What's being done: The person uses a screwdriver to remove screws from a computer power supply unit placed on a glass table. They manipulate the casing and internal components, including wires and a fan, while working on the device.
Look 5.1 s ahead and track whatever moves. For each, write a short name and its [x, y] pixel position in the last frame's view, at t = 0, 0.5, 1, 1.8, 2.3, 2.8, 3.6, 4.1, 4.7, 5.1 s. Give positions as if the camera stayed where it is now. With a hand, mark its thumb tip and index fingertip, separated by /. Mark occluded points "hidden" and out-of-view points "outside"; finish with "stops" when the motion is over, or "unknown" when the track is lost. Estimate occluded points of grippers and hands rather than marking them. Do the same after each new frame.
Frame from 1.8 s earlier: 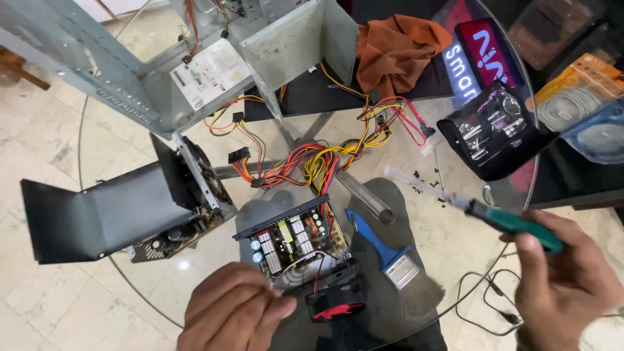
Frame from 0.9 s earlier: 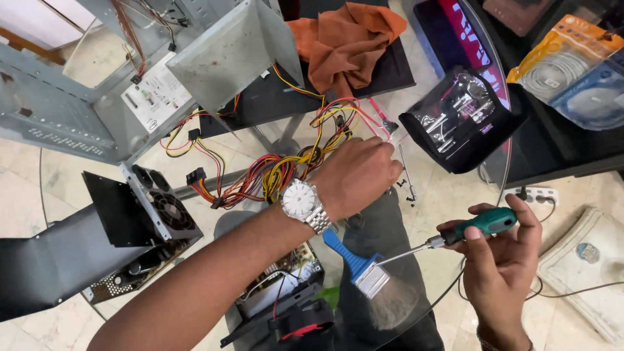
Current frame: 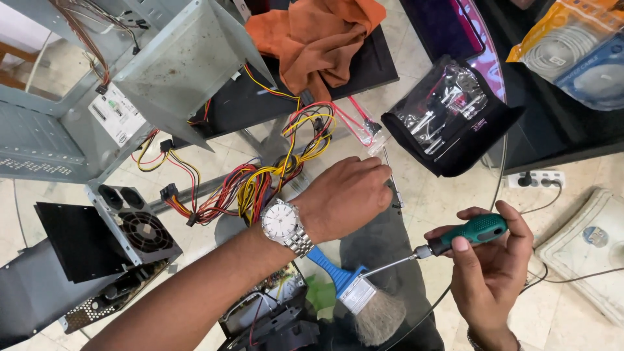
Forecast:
green-handled screwdriver: [451, 240] [450, 241] [450, 241] [477, 234] [316, 197] [342, 213] [350, 218] [332, 183] [285, 201] [259, 224]
small silver screw: hidden hidden hidden [278, 249] [185, 262] [193, 244] [177, 250] [166, 250] [230, 246] [217, 239]
left hand: [360, 192]/[361, 206] [352, 179]/[352, 185] [362, 181]/[358, 192] [282, 252]/[279, 242] [186, 267]/[178, 257] [186, 247]/[189, 234] [179, 255]/[163, 257] [172, 253]/[155, 255] [207, 264]/[233, 249] [235, 263]/[231, 224]
right hand: [460, 242]/[496, 207] [459, 241]/[494, 208] [458, 242]/[493, 207] [495, 238]/[544, 201] [324, 258]/[370, 154] [346, 255]/[395, 178] [355, 248]/[363, 220] [326, 196]/[355, 170] [280, 217]/[295, 156] [257, 251]/[268, 203]

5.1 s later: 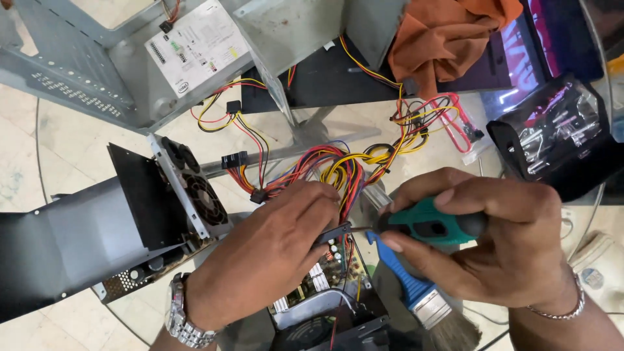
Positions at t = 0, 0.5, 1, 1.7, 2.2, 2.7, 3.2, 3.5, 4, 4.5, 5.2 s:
green-handled screwdriver: [414, 222] [397, 222] [394, 226] [365, 252] [366, 266] [388, 284] [413, 310] [419, 291] [421, 266] [452, 291] [417, 250]
left hand: [328, 256]/[340, 212] [329, 241]/[328, 220] [321, 240]/[319, 229] [322, 228]/[321, 235] [323, 228]/[328, 235] [328, 225]/[317, 240] [311, 233]/[317, 240] [311, 235]/[319, 233] [313, 237]/[318, 234] [308, 231]/[317, 237] [315, 233]/[324, 226]
right hand: [392, 252]/[450, 201] [373, 247]/[417, 212] [369, 248]/[413, 221] [382, 292]/[374, 248] [361, 296]/[375, 253] [379, 310]/[386, 292] [482, 350]/[396, 338] [477, 324]/[419, 331] [499, 300]/[435, 302] [512, 328]/[442, 337] [368, 269]/[420, 227]

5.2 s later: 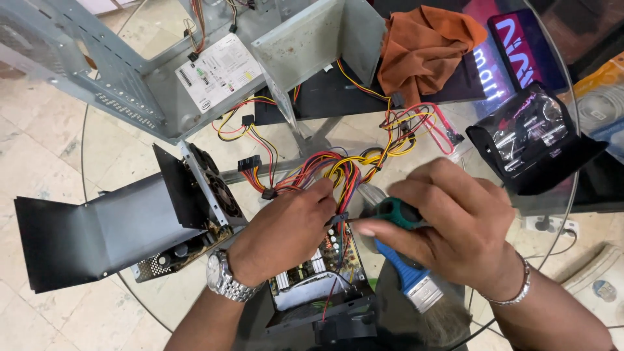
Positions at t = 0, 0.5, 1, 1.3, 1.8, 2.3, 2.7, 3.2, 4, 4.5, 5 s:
green-handled screwdriver: [393, 212] [379, 227] [378, 214] [385, 213] [393, 212] [379, 224] [370, 211] [376, 212] [365, 225] [360, 209] [353, 231]
left hand: [317, 221]/[325, 215] [344, 236]/[347, 211] [366, 231]/[359, 213] [344, 233]/[360, 203] [312, 257]/[298, 214] [280, 300]/[279, 270] [283, 291]/[280, 265] [282, 293]/[280, 265] [281, 293]/[280, 266] [281, 293]/[280, 269] outside/[274, 262]
right hand: [356, 229]/[395, 194] [419, 243]/[371, 251] [376, 242]/[372, 209] [367, 217]/[386, 193] [370, 237]/[379, 181] [396, 243]/[365, 208] [354, 244]/[374, 209] [374, 268]/[341, 217] [350, 252]/[345, 208] [367, 237]/[346, 185] [351, 251]/[343, 211]

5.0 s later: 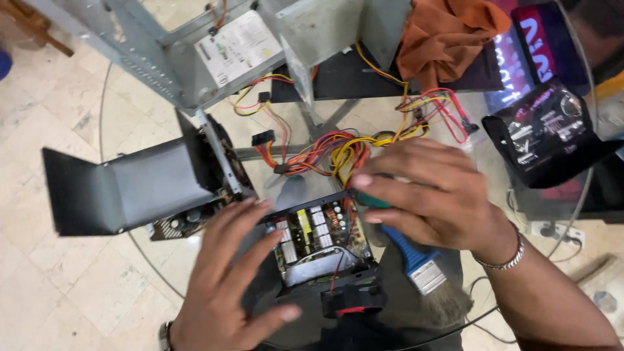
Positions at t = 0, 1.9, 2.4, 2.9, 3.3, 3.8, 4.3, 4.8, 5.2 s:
green-handled screwdriver: [369, 197] hidden [406, 188] [364, 200] [381, 179] [385, 182] [380, 184] [383, 179] [375, 196]
left hand: [297, 311]/[286, 227] [364, 275]/[346, 190] [364, 282]/[347, 192] [344, 295]/[336, 192] [342, 299]/[338, 183] stops

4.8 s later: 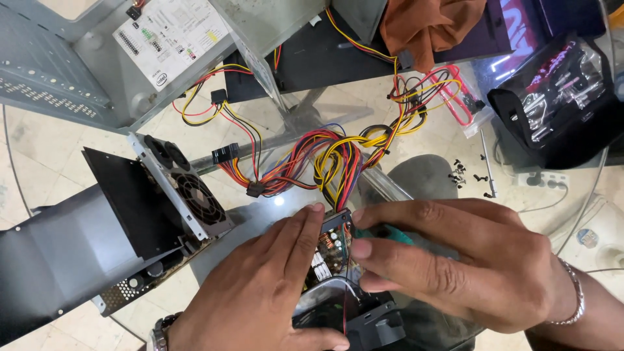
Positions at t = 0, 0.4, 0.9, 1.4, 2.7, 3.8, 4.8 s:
green-handled screwdriver: [382, 235] [374, 255] [422, 242] [466, 279] [538, 113] [484, 165] [432, 166]
blue-handled paintbrush: [392, 303] [392, 303] [392, 303] [392, 303] [443, 78] [436, 60] [436, 60]
left hand: [347, 344]/[319, 209] [349, 346]/[318, 210] [349, 345]/[316, 206] [346, 305]/[320, 212] [317, 230]/[326, 210] [348, 253]/[342, 250] [343, 249]/[338, 234]
right hand: [368, 286]/[360, 242] [363, 272]/[362, 229] [458, 235]/[408, 221] [428, 295]/[450, 258] [496, 133]/[532, 123] [454, 182]/[465, 173] [463, 160]/[382, 127]

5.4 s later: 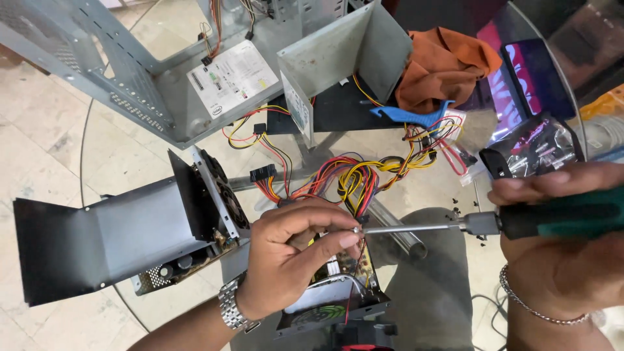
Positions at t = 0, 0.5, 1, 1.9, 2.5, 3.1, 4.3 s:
green-handled screwdriver: [531, 219] [536, 215] [533, 216] [524, 214] [509, 171] [486, 287] [403, 279]
small silver screw: [357, 230] [355, 232] [355, 231] [350, 230] [331, 228] [379, 275] hidden
left hand: [354, 237]/[355, 232] [353, 240]/[353, 233] [353, 238]/[350, 231] [346, 236]/[345, 229] [346, 230]/[325, 216] [349, 350]/[371, 233] [362, 329]/[371, 244]
right hand: outside/[559, 182] outside/[563, 180] outside/[561, 181] [619, 240]/[584, 164] [567, 170]/[536, 158] [533, 280]/[467, 266] [423, 283]/[401, 253]

